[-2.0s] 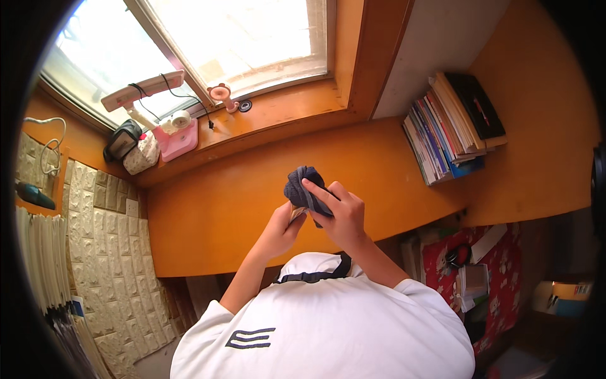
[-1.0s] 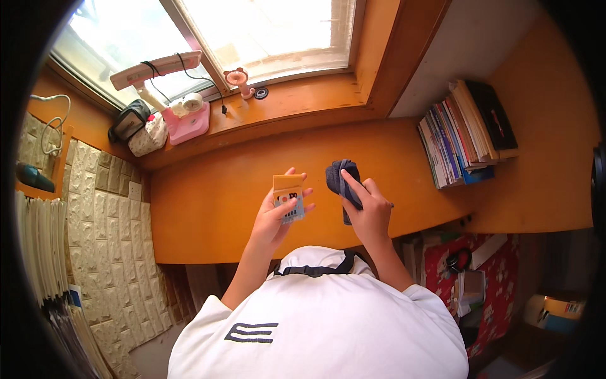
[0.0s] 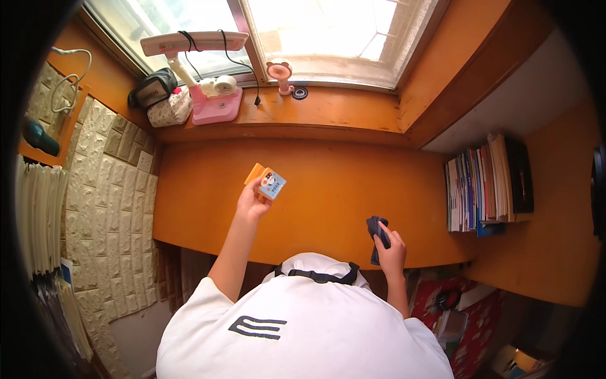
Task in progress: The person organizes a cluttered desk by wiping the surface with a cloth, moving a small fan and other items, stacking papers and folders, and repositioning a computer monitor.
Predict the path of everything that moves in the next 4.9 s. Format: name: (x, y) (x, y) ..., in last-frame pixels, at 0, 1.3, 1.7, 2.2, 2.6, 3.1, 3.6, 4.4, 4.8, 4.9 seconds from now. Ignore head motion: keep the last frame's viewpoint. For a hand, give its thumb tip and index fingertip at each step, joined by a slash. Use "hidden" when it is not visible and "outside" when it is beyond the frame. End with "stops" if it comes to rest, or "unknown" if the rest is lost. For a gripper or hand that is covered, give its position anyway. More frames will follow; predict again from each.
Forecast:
dark blue cloth: (377, 234) (369, 211) (370, 212) (370, 213) (406, 194) (332, 208) (388, 214) (404, 252) (379, 256) (366, 257)
small blue and orange calendar: (267, 181) (275, 107) (280, 106) stops
left hand: (260, 177)/(263, 178) (275, 121)/(272, 124) (278, 120)/(272, 122) (278, 116)/(268, 120) (256, 173)/(247, 172) (283, 203)/(279, 199) (288, 232)/(287, 229) (321, 235)/(321, 232) (314, 248)/(315, 245) (314, 252)/(316, 249)
right hand: (378, 236)/(382, 223) (369, 215)/(373, 203) (370, 215)/(374, 203) (370, 216)/(373, 204) (406, 192)/(410, 186) (317, 202)/(313, 189) (377, 208)/(382, 198) (393, 256)/(400, 245) (370, 261)/(380, 253) (360, 262)/(368, 256)

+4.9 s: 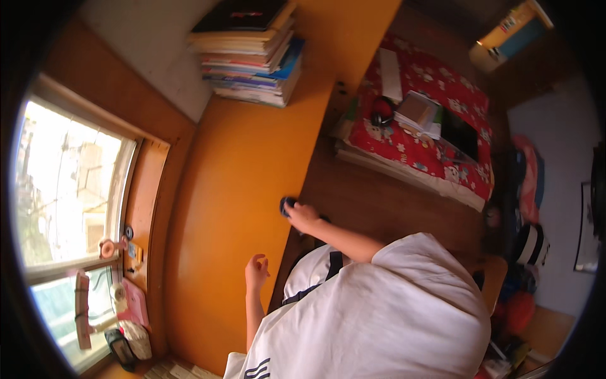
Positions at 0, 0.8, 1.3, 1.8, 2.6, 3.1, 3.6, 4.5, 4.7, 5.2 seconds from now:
dark blue cloth: (289, 206) (403, 206) (451, 210) (447, 157) (429, 137) (436, 142) (440, 160) (295, 186) (271, 195) (287, 152)
clear folder with brown notebook: (414, 109) (414, 109) (414, 109) (414, 109) (417, 114) (421, 121) (420, 140) (253, 225) (228, 230) (214, 248)
clear folder with cream paper: hidden hidden (430, 119) (430, 119) (424, 102) (428, 109) (422, 116) (208, 206) (196, 213) (206, 252)
green and white A4 paper pack: (436, 121) (436, 121) (436, 121) (436, 121) (435, 120) (440, 126) (439, 134) (247, 169) (222, 199) (187, 219)
left hand: (265, 260)/(263, 257) (341, 201)/(336, 195) (396, 133)/(393, 136) (393, 119)/(385, 115) (403, 121)/(384, 115) (408, 124)/(399, 132) (408, 143)/(395, 154) (256, 243)/(254, 247) (239, 246)/(217, 258) (248, 252)/(235, 250)
right hand: (291, 214)/(289, 203) (406, 207)/(404, 201) (454, 205)/(452, 205) (451, 153)/(447, 156) (425, 131)/(424, 138) (433, 139)/(434, 147) (438, 162)/(436, 167) (301, 202)/(300, 192) (282, 199)/(273, 188) (289, 160)/(287, 152)

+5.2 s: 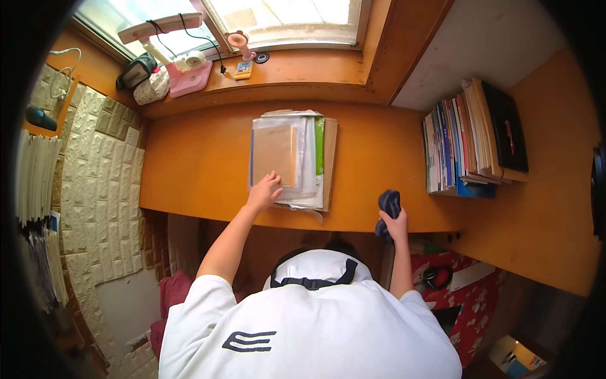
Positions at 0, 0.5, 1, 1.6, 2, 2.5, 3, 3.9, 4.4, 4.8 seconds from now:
dark blue cloth: (388, 208) (374, 172) (353, 193) (302, 180) (302, 186) (305, 176) (308, 156) (319, 169) (303, 198) (317, 193)
clear folder with brown notebook: (275, 155) (275, 155) (278, 158) (313, 174) (312, 171) (307, 179) (303, 188) (301, 182) stops
left hand: (280, 191)/(278, 177) (277, 186)/(275, 177) (269, 178)/(256, 171) (291, 193)/(292, 187) (288, 192)/(288, 186) (281, 176)/(286, 183) (279, 177)/(284, 186) (278, 175)/(284, 185) stops
right hand: (381, 212)/(387, 207) (370, 180)/(381, 166) (346, 201)/(361, 188) (307, 176)/(300, 165) (294, 187)/(295, 170) (302, 181)/(300, 165) (303, 159)/(299, 148) (325, 171)/(322, 159) (307, 195)/(301, 182) (319, 196)/(319, 184)

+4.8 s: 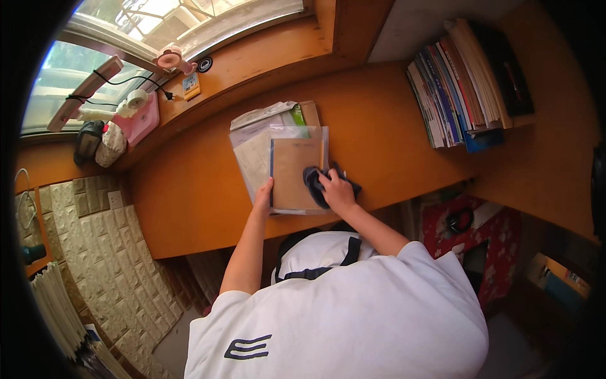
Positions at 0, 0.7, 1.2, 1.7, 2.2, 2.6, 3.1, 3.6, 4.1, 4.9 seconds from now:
dark blue cloth: (319, 185) (410, 183) (381, 185) (345, 190) (293, 148) (296, 184) (300, 195) (295, 148) (287, 161) (310, 190)
clear folder with brown notebook: (296, 171) (379, 109) (390, 103) stops
clear folder with cream paper: (253, 161) (253, 161) (272, 163) (292, 170) (294, 176) (294, 163) (295, 166) (295, 174) (298, 173) (296, 167)
left hand: (271, 177)/(280, 180) (348, 144)/(335, 134) (270, 182)/(248, 179) (288, 187)/(281, 182) (275, 178)/(286, 181) stops
right hand: (323, 188)/(319, 175) (409, 179)/(411, 173) (384, 184)/(389, 173) (345, 197)/(347, 179) (296, 146)/(286, 135) (299, 181)/(289, 170) (300, 195)/(293, 186) (294, 146)/(290, 136) (281, 162)/(277, 147) (316, 192)/(309, 180)

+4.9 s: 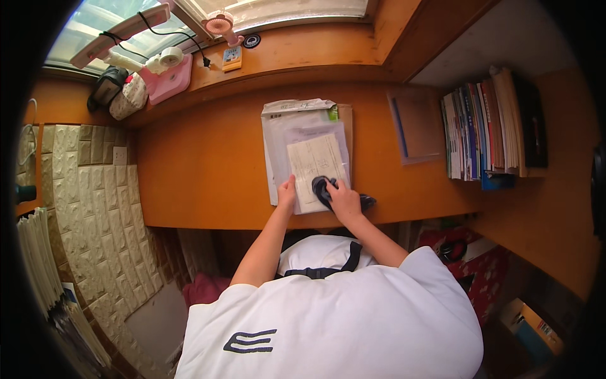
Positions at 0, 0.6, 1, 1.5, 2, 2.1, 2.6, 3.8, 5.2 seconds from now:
dark blue cloth: (327, 191) (316, 195) (307, 162) (341, 140) (355, 214) (368, 201) (414, 216) (371, 196) (291, 137)
clear folder with cream paper: (316, 166) (317, 165) (314, 172) (317, 170) (316, 170) (316, 168) (385, 131) (413, 122) (413, 122)
sheaf of white papers: (276, 147) (276, 147) (276, 147) (276, 147) (276, 147) (276, 147) (276, 147) (315, 151) (310, 161)
left hand: (291, 175)/(299, 182) (292, 175)/(299, 185) (290, 175)/(298, 182) (290, 174)/(300, 179) (289, 174)/(298, 178) (294, 179)/(297, 180) (374, 146)/(370, 140) (305, 185)/(297, 175) (307, 189)/(300, 179)
right hand: (332, 195)/(328, 182) (319, 190)/(310, 182) (311, 164)/(302, 155) (342, 141)/(337, 131) (357, 212)/(359, 203) (369, 205)/(374, 198) (413, 217)/(418, 212) (371, 197)/(379, 184) (298, 131)/(297, 119)

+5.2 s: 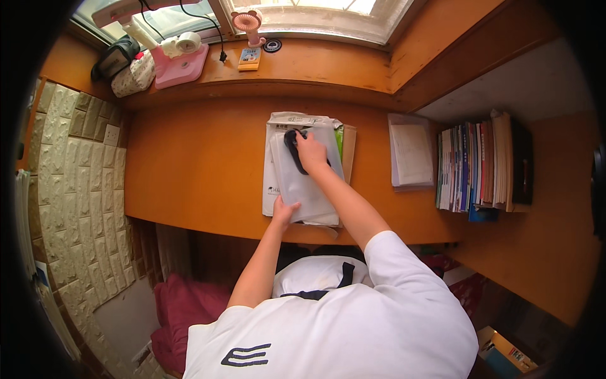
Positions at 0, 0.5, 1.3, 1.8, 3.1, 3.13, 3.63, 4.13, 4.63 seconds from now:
dark blue cloth: (295, 149) (313, 206) (386, 215) (327, 190) (351, 203) (364, 201) (436, 225) stops
sheaf of white papers: (305, 176) (309, 170) (323, 179) (327, 176) (316, 178) (316, 178) (336, 199) (292, 183) (384, 154)
left hand: (300, 203)/(294, 193) (297, 204)/(293, 193) (317, 223)/(316, 201) (298, 195)/(294, 195) (298, 195)/(291, 203) (299, 195)/(292, 203) (331, 217)/(335, 209) (303, 202)/(294, 178) (310, 192)/(294, 166)
right hand: (301, 145)/(301, 132) (312, 205)/(310, 191) (388, 214)/(393, 208) (318, 198)/(314, 183) (351, 213)/(346, 200) (359, 209)/(357, 195) (374, 219)/(399, 189) (342, 208)/(344, 206) (419, 174)/(418, 166)

